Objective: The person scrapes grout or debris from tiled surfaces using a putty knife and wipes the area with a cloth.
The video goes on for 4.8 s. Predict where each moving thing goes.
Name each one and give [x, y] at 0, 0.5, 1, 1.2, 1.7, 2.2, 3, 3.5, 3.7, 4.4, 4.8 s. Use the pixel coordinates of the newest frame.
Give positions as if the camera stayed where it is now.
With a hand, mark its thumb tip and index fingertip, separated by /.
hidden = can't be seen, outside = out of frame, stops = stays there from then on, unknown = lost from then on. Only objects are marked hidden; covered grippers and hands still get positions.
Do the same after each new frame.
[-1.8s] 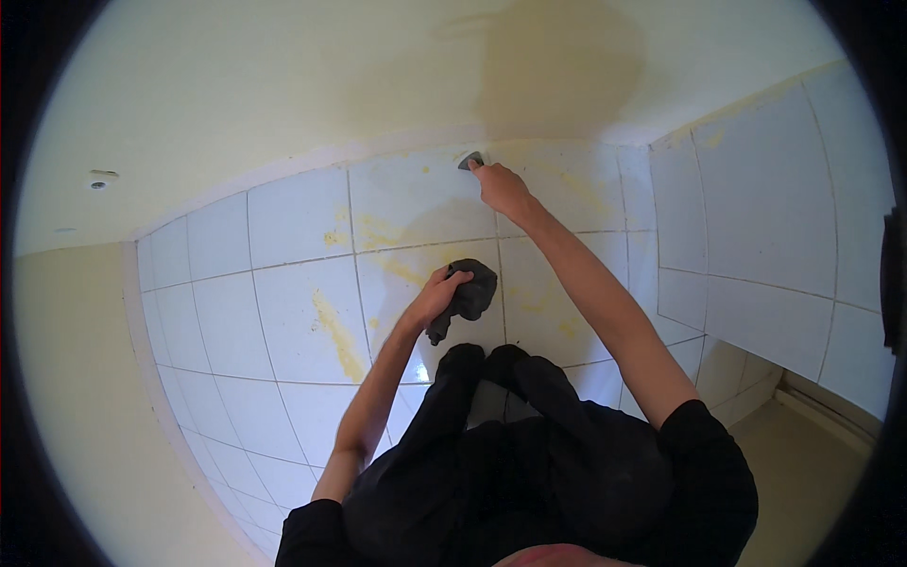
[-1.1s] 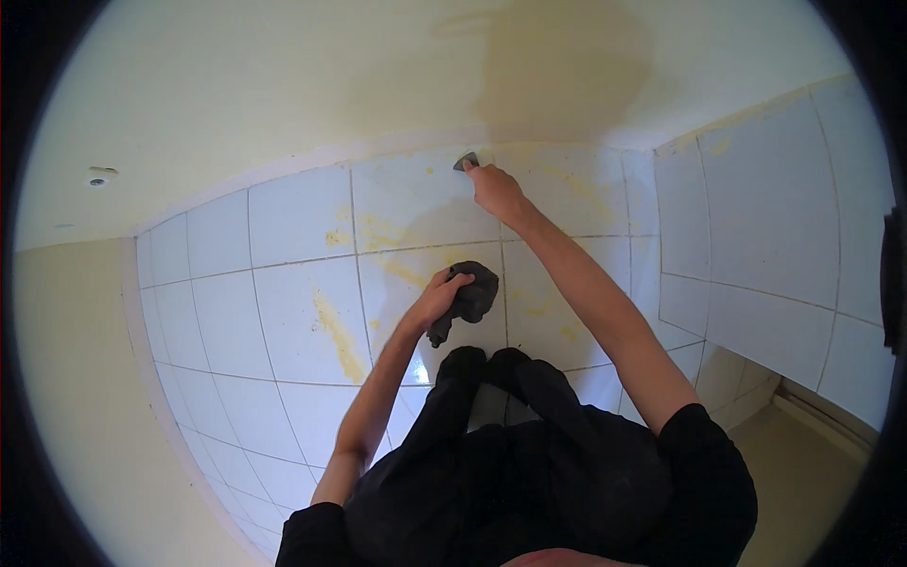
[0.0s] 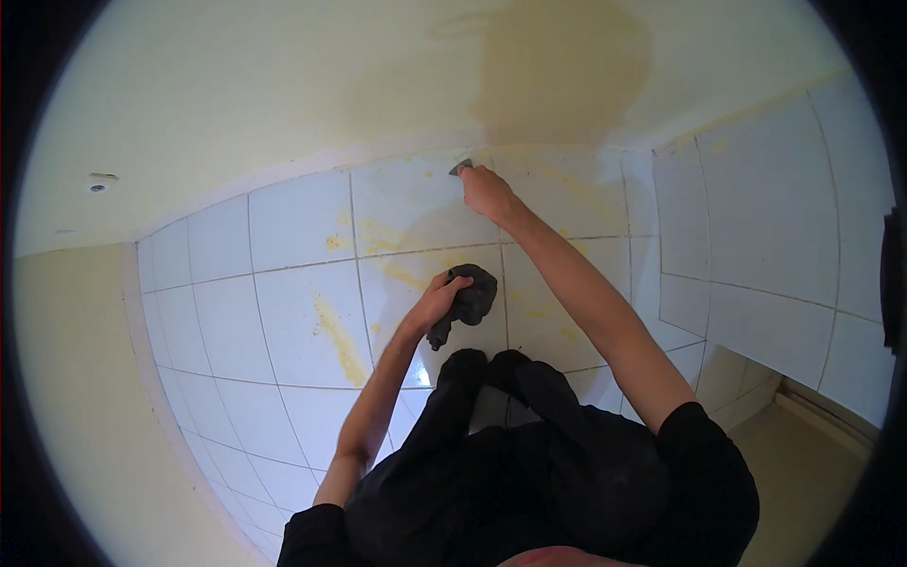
metal putty knife: [462, 169] [466, 170] [538, 189] [538, 188] [557, 190] [583, 150] [574, 162] [574, 158] [564, 159] [564, 165] [550, 165]
dark gray cloth: [471, 296] [473, 295] [501, 195] [506, 189] [343, 185] [574, 195] [488, 194] [432, 174] [408, 178] [402, 169] [472, 169]
left hand: [468, 278]/[473, 280] [471, 276]/[475, 275] [500, 214]/[506, 185] [507, 208]/[525, 184] [356, 186]/[341, 182] [576, 182]/[576, 171] [486, 205]/[481, 184] [434, 166]/[425, 162] [424, 186]/[409, 167] [408, 175]/[396, 162] [476, 179]/[469, 163]
right hand: [467, 184]/[464, 179] [483, 190]/[469, 170] [542, 207]/[540, 185] [546, 207]/[543, 184] [561, 210]/[557, 187] [589, 181]/[585, 152] [580, 188]/[578, 157] [583, 187]/[581, 155] [575, 189]/[572, 157] [572, 189]/[563, 168] [560, 187]/[551, 167]

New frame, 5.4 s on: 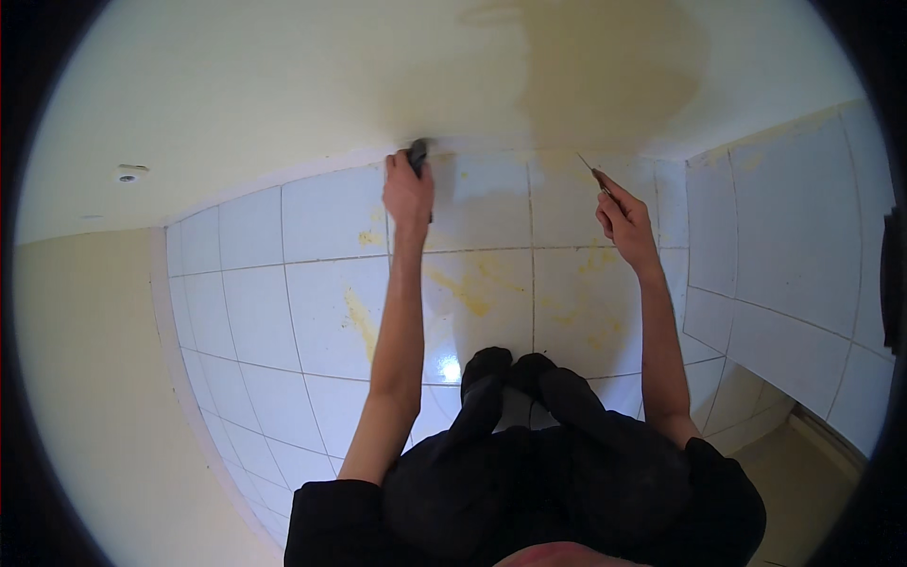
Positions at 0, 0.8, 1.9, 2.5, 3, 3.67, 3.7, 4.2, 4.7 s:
metal putty knife: [595, 176] [595, 198] [590, 207] [518, 179] [515, 175] [514, 171] stops
dark gray cloth: [417, 159] [560, 200] [520, 262] [528, 301] [516, 294] [523, 301] stops
left hand: [426, 166]/[413, 159] [557, 183]/[562, 186] [514, 235]/[529, 245] [533, 284]/[538, 291] [518, 272]/[524, 281] [525, 278]/[531, 286] stops
right hand: [601, 196]/[593, 175] [598, 208]/[588, 201] [604, 217]/[597, 209] [530, 210]/[528, 182] [521, 197]/[522, 179] [520, 194]/[521, 179] stops

